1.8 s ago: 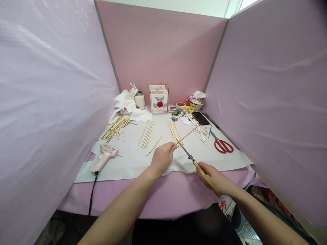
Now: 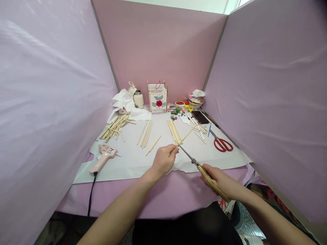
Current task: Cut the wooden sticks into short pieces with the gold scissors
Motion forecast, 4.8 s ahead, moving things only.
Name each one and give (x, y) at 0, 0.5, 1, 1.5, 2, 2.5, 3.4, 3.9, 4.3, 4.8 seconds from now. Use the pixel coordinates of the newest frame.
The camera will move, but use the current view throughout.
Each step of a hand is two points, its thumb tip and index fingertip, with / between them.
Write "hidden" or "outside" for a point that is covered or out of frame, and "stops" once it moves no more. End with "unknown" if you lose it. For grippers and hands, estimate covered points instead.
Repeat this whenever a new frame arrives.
left hand: (178, 149)/(177, 156) (179, 148)/(180, 152) (181, 153)/(183, 155) (182, 152)/(182, 160) (182, 150)/(182, 154) (180, 151)/(182, 158) (178, 149)/(180, 154) (179, 148)/(179, 152) (179, 147)/(179, 147) (178, 150)/(178, 158)

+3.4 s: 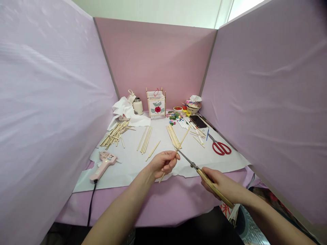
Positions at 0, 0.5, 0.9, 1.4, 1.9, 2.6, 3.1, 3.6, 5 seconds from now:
gold scissors: (200, 172) (200, 171) (201, 170) (204, 174) (199, 171) (210, 159) (197, 149) (200, 150) (200, 150)
wooden stick: (175, 154) (176, 152) (177, 151) (176, 156) (175, 151) (165, 155) (167, 142) (168, 148) (171, 154)
left hand: (177, 153)/(179, 159) (177, 153)/(178, 157) (177, 151)/(178, 152) (177, 155)/(177, 162) (177, 152)/(178, 157) (168, 144)/(172, 147) (167, 146)/(168, 149) (167, 149)/(165, 154) (169, 154)/(168, 156)
right hand: (204, 180)/(206, 184) (204, 180)/(206, 183) (202, 178)/(206, 181) (205, 182)/(208, 185) (200, 178)/(204, 182) (210, 167)/(214, 168) (201, 153)/(203, 153) (173, 148)/(171, 142) (174, 154)/(175, 155)

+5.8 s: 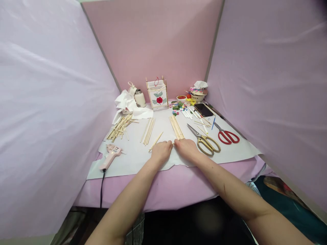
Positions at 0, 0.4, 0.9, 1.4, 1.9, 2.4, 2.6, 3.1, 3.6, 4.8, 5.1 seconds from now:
wooden stick: (173, 144) (167, 141) (155, 134) (157, 136) (156, 138) hidden hidden hidden hidden (165, 134) (167, 137)
pair of long wooden sticks: (146, 131) (146, 131) (146, 131) (146, 131) (146, 131) (146, 131) (145, 130) (141, 126) (181, 132) (174, 123) (172, 125)
left hand: (172, 145)/(169, 147) (170, 142)/(170, 143) (153, 136)/(154, 132) (155, 140)/(156, 137) (158, 140)/(158, 137) (141, 137)/(140, 134) (139, 138)/(140, 136) (141, 136)/(141, 135) (172, 145)/(174, 145) (166, 139)/(168, 137) (169, 142)/(171, 142)
right hand: (178, 145)/(178, 147) (179, 140)/(179, 142) (202, 128)/(199, 123) (197, 129)/(195, 124) (196, 129)/(193, 127) (195, 130)/(192, 128) (194, 130)/(191, 129) (193, 130)/(189, 129) (178, 138)/(177, 140) (175, 137)/(175, 134) (172, 137)/(171, 137)

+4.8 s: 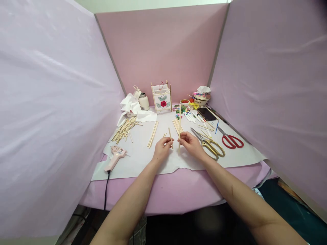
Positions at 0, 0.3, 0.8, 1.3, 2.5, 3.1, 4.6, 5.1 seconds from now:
gold scissors: (207, 144) (207, 144) (207, 144) (207, 144) (207, 144) (205, 143) (197, 151) (194, 148)
wooden stick: (170, 137) (172, 140) (174, 142) (174, 142) (173, 141) (161, 141) stops
pair of long wooden sticks: (180, 126) (177, 128) (175, 131) (175, 131) (175, 131) (174, 133) stops
left hand: (171, 142)/(173, 140) (173, 145)/(175, 145) (174, 146)/(177, 146) (174, 147)/(177, 149) (175, 139)/(178, 138) (176, 139)/(178, 141) (175, 139)/(177, 142) (175, 139)/(177, 144)
right hand: (180, 140)/(180, 137) (177, 140)/(176, 140) (177, 142)/(175, 142) (176, 137)/(173, 134) (176, 134)/(176, 138) (202, 139)/(202, 139) (201, 161)/(205, 153) (197, 157)/(202, 151)

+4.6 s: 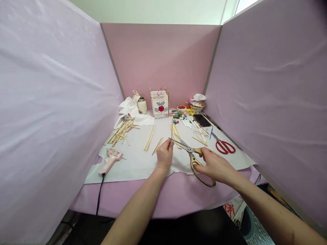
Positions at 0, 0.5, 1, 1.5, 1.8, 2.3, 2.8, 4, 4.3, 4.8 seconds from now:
gold scissors: (193, 155) (190, 152) (191, 152) (191, 152) (191, 151) (191, 151) (191, 151) (204, 164) (200, 164) (207, 167)
pair of long wooden sticks: (172, 139) (172, 139) (173, 139) (173, 139) (173, 139) (173, 139) (173, 139) (179, 149) (179, 147) (181, 153)
left hand: (172, 143)/(174, 146) (172, 143)/(174, 148) (172, 143)/(174, 148) (173, 143)/(175, 148) (173, 143)/(175, 147) (173, 143)/(176, 144) (174, 143)/(176, 144) (180, 150)/(176, 157) (174, 151)/(177, 155) (182, 153)/(178, 160)
right hand: (196, 164)/(201, 157) (193, 160)/(197, 155) (193, 160)/(198, 155) (193, 158)/(197, 154) (194, 157)/(198, 154) (192, 157)/(197, 154) (193, 157)/(198, 155) (204, 170)/(208, 174) (200, 170)/(205, 176) (207, 174)/(211, 178)

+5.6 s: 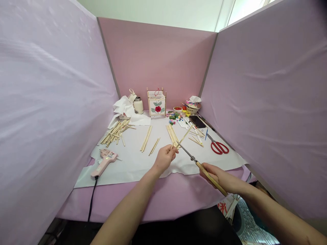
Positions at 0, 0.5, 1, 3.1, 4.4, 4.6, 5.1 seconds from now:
gold scissors: (200, 165) (199, 166) (202, 167) (198, 166) (205, 171) stops
pair of long wooden sticks: (176, 147) (177, 148) (179, 151) (176, 148) (181, 154) (180, 153) (180, 152)
left hand: (176, 148)/(177, 154) (175, 151)/(175, 157) (179, 151)/(179, 157) (176, 149)/(176, 156) (180, 156)/(178, 161) (181, 153)/(180, 160) (181, 153)/(180, 159)
right hand: (200, 172)/(205, 177) (198, 172)/(201, 179) (201, 174)/(207, 179) (198, 172)/(201, 177) (203, 180)/(207, 182) (202, 176)/(208, 180) (203, 178)/(208, 182)

